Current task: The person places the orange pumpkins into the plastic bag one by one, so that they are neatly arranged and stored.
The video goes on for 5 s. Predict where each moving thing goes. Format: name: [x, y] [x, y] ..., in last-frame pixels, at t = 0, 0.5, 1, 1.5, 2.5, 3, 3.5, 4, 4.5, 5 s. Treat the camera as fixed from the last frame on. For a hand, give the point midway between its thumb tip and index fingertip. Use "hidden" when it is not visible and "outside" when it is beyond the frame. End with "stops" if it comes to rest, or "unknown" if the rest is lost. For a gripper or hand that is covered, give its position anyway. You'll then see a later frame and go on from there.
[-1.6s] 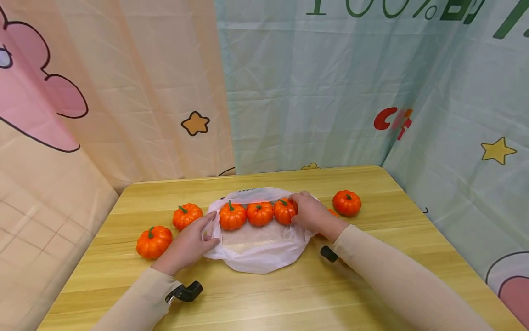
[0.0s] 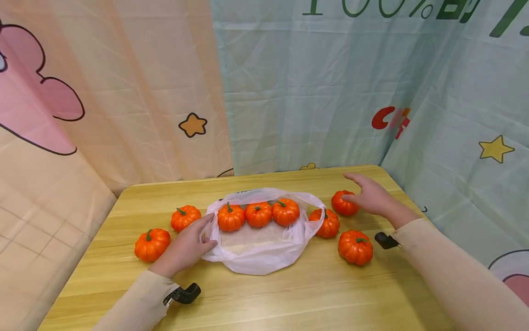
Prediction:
small orange pumpkin: [344, 203] [344, 203] [344, 203] [346, 203] [347, 204] [347, 204] [347, 204] [346, 199] [338, 183] [317, 182]
right hand: [342, 186] [346, 198] [347, 201] [346, 202] [346, 203] [346, 203] [346, 203] [346, 197] [337, 181] [317, 180]

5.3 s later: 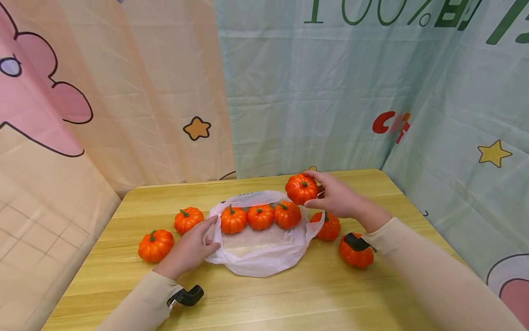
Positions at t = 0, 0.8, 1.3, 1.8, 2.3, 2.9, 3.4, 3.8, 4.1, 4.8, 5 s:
small orange pumpkin: [302, 189] [265, 213] [250, 226] [244, 236] [243, 238] [243, 240] [243, 242] [241, 244] stops
right hand: [302, 189] [266, 211] [247, 226] [242, 235] [241, 238] [241, 241] [241, 243] stops

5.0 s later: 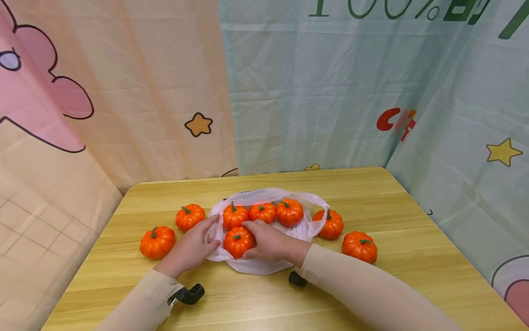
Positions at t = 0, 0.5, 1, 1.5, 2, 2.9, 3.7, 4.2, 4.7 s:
right hand: [240, 242] [238, 242] [238, 242] [241, 236] [262, 217] [330, 213] [353, 236] [355, 246] [356, 248]

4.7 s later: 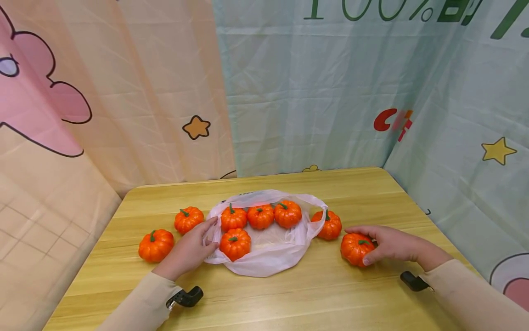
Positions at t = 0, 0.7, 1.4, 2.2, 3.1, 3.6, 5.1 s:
small orange pumpkin: [358, 249] [359, 249] [358, 250] [357, 217] [309, 197] [284, 206] [264, 233]
right hand: [354, 248] [353, 248] [354, 248] [352, 216] [304, 195] [279, 202] [261, 232]

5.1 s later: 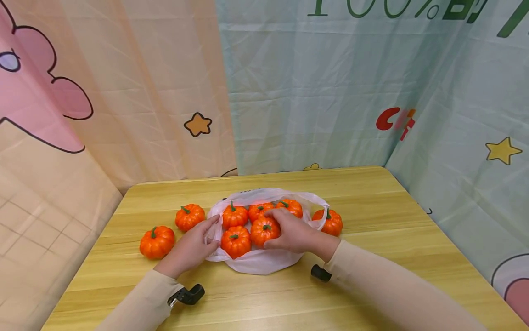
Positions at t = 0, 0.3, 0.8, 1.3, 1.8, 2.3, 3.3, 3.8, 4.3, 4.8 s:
right hand: [262, 231] [263, 233] [264, 237] [264, 237] [264, 237] [264, 238] [264, 238] [264, 237] [265, 234] [297, 191]

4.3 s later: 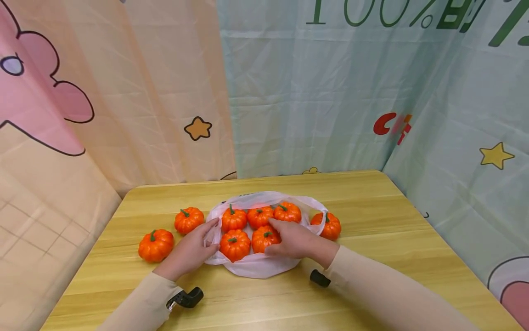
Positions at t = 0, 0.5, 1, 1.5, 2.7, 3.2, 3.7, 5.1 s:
small orange pumpkin: [327, 226] [327, 226] [327, 226] [327, 226] [328, 226] [328, 226] [330, 226] [337, 198]
right hand: [264, 236] [295, 193] [326, 193] [329, 214] [329, 226] [330, 227] [330, 227] [339, 200]

